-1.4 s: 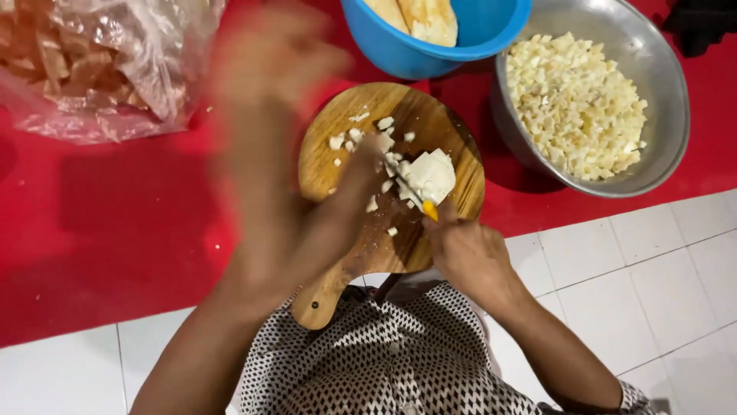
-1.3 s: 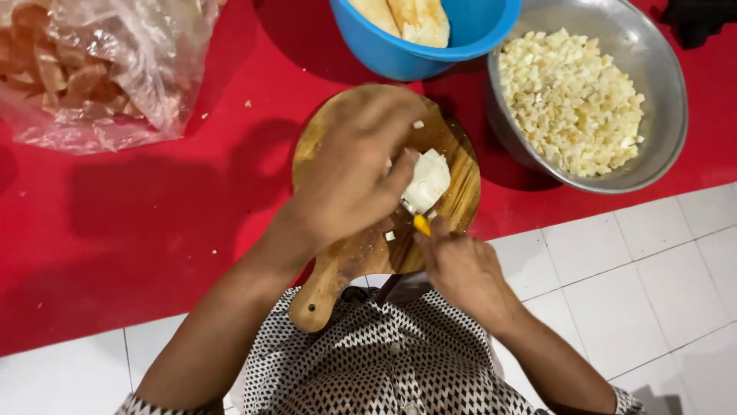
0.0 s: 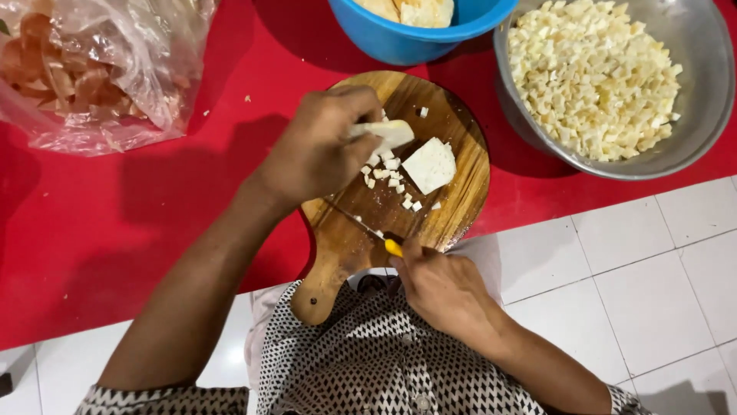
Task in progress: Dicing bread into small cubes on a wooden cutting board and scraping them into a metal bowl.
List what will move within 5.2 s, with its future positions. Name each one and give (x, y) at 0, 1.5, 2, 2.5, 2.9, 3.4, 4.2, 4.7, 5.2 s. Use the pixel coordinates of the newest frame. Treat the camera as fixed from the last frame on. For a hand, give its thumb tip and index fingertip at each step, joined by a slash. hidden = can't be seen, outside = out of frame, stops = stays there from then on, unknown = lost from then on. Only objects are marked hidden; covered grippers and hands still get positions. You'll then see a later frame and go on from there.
knife with yellow handle: (374, 233) (391, 244) (414, 222) (415, 223) (414, 201) (413, 235) (403, 225) (398, 227) (402, 234)
white bread slice: (387, 134) (318, 173) (359, 201) (362, 202) (361, 203) stops
left hand: (373, 145)/(373, 137) (310, 172)/(302, 145) (356, 205)/(352, 177) (366, 225)/(359, 188) (403, 227)/(418, 196) (360, 205)/(354, 171) (363, 224)/(353, 197) (361, 226)/(352, 203) (359, 229)/(349, 204)
right hand: (398, 260)/(410, 259) (417, 276)/(419, 278) (432, 262)/(438, 262) (436, 263)/(441, 258) (432, 237)/(451, 226) (434, 273)/(439, 265) (424, 258)/(427, 263) (420, 257)/(425, 262) (423, 266)/(431, 269)

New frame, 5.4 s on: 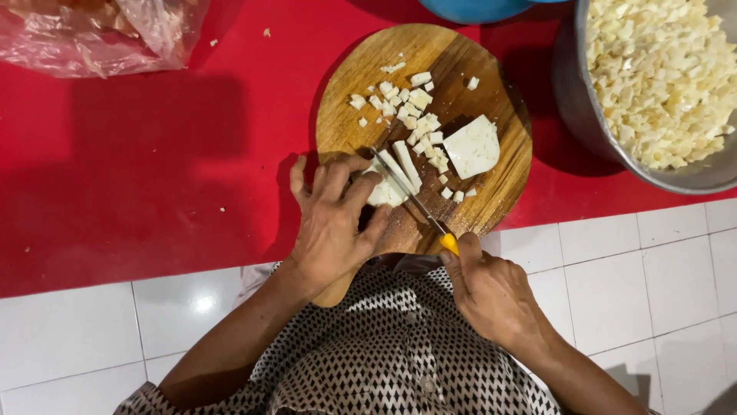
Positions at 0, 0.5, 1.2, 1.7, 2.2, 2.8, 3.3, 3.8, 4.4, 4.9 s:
knife with yellow handle: (428, 217) (426, 216) (424, 221) (418, 220) (480, 210) (495, 222) (459, 221) (450, 230) (447, 219) (440, 229)
white bread slice: (389, 179) (390, 179) (393, 175) (394, 173) (398, 178) (419, 189) (417, 185) (424, 185) (422, 186) (419, 190)
left hand: (387, 207)/(382, 178) (381, 208)/(377, 188) (379, 206)/(371, 193) (377, 204)/(371, 192) (376, 233)/(386, 192) (399, 228)/(441, 164) (412, 216)/(424, 162) (410, 203)/(417, 160) (421, 205)/(418, 157) (416, 208)/(420, 174)
right hand: (446, 260)/(456, 257) (446, 254)/(448, 261) (446, 261)/(452, 262) (441, 257)/(442, 263) (491, 253)/(502, 260) (506, 267)/(519, 281) (477, 265)/(479, 260) (455, 280)/(461, 269) (449, 262)/(455, 255) (442, 274)/(445, 269)

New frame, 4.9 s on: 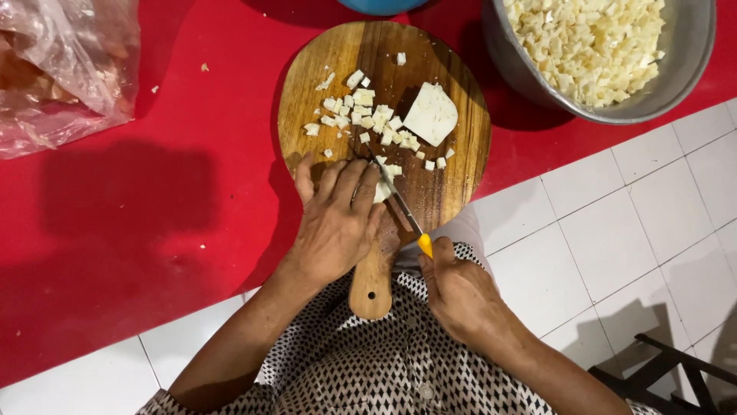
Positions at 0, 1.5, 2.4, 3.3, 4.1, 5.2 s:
knife with yellow handle: (411, 219) (403, 223) (396, 224) (401, 213) (391, 228) (412, 214)
white bread slice: (380, 186) (362, 190) (355, 195) (352, 197) (342, 198) hidden
white bread slice: (431, 114) (431, 114) (431, 114) (431, 114) (431, 114) (439, 127)
left hand: (382, 203)/(377, 169) (372, 203)/(364, 175) (369, 200)/(352, 178) (354, 202)/(347, 186) (346, 211)/(346, 211) (427, 140)/(453, 93)
right hand: (422, 262)/(426, 257) (418, 262)/(422, 258) (414, 261)/(419, 258) (419, 251)/(422, 250) (411, 267)/(416, 263) (437, 247)/(440, 239)

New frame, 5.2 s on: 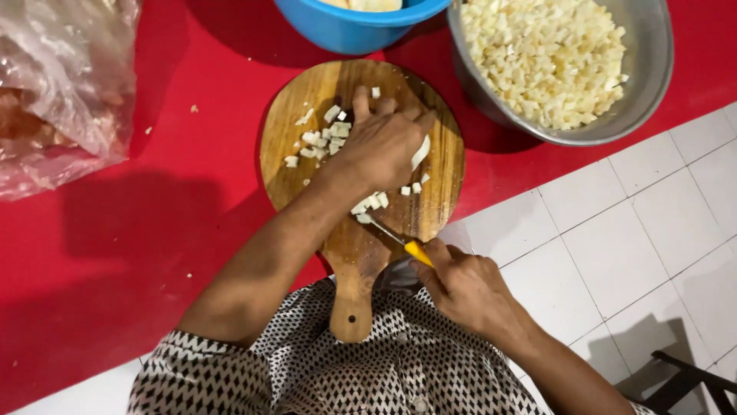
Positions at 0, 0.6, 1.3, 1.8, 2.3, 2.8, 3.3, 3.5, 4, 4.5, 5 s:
knife with yellow handle: (394, 234) (382, 241) (395, 186) (439, 186) (404, 226) (400, 225) (400, 229) (394, 226) (393, 233) (393, 238) (391, 239)
white bread slice: (418, 150) (404, 135) (349, 208) (349, 214) (343, 209) (341, 208) stops
left hand: (406, 163)/(429, 117) (372, 146)/(401, 140) (338, 240)/(359, 206) (367, 170)/(368, 128) (354, 227)/(330, 197) (348, 228)/(331, 196) (349, 231)/(332, 205) (348, 232)/(331, 205) (346, 235)/(327, 215) (339, 233)/(318, 225) (336, 236)/(319, 222)
right hand: (419, 266)/(423, 257) (412, 261)/(413, 257) (420, 210)/(440, 197) (464, 218)/(490, 203) (432, 262)/(439, 249) (428, 258)/(439, 252) (428, 260)/(438, 252) (423, 256)/(434, 251) (419, 259)/(432, 250) (423, 266)/(431, 255) (423, 268)/(431, 260)

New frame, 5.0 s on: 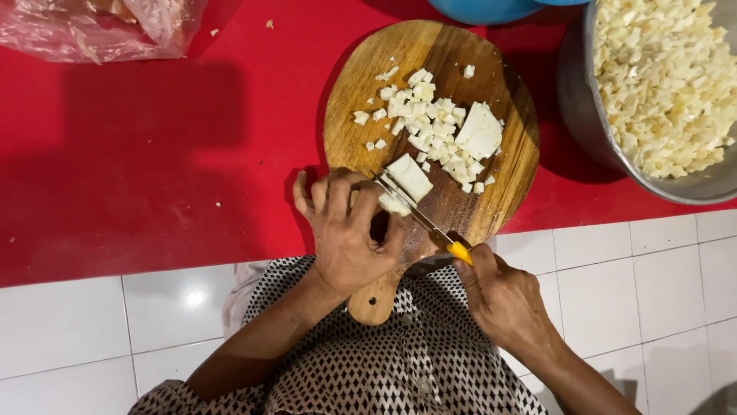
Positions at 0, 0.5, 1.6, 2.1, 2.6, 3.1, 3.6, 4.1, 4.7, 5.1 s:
knife with yellow handle: (435, 229) (430, 224) (484, 221) (535, 185) (497, 229) (485, 223) (490, 217) (493, 214) (487, 213) (472, 217)
round wooden cutting board: (431, 137) (431, 137) (437, 140) (411, 125) stops
white bread slice: (403, 184) (402, 185) (405, 185) (405, 185) (463, 185) (462, 185) stops
left hand: (396, 215)/(381, 195) (392, 212)/(382, 196) (361, 268)/(384, 253) (469, 262)/(479, 245) (470, 210)/(458, 163) (464, 207)/(457, 170) (460, 200)/(456, 163) (456, 202)/(455, 169) (457, 206)/(452, 165) (455, 205)/(451, 174)
right hand: (462, 267)/(471, 261) (457, 261)/(466, 260) (495, 263)/(494, 263) (531, 237)/(531, 247) (506, 275)/(511, 256) (493, 263)/(500, 251) (499, 259)/(502, 251) (503, 250)/(502, 248) (496, 256)/(496, 251) (482, 256)/(485, 253)

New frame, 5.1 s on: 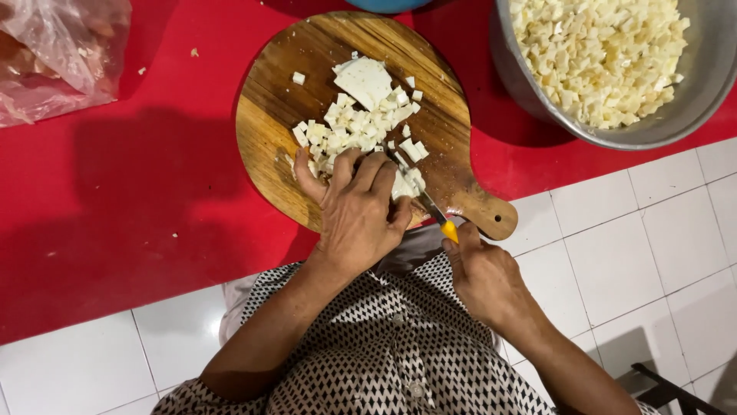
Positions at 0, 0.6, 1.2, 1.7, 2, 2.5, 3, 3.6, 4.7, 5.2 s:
knife with yellow handle: (433, 209) (432, 213) (425, 214) (427, 208) (437, 208) (440, 209) (442, 211) (424, 221) (478, 189) (479, 198)
left hand: (404, 198)/(393, 168) (402, 200)/(391, 174) (393, 196)/(385, 178) (392, 200)/(399, 189) (395, 209)/(399, 189) (372, 185)/(390, 174) (362, 167)/(380, 153) (398, 205)/(382, 198) (363, 143)/(380, 119) (393, 179)/(412, 170)
right hand: (447, 246)/(454, 243) (445, 250)/(454, 246) (440, 250)/(444, 250) (441, 246)/(444, 248) (448, 246)/(449, 250) (452, 246)/(454, 253) (458, 248)/(459, 256) (447, 254)/(453, 260) (496, 227)/(515, 224) (500, 228)/(515, 235)

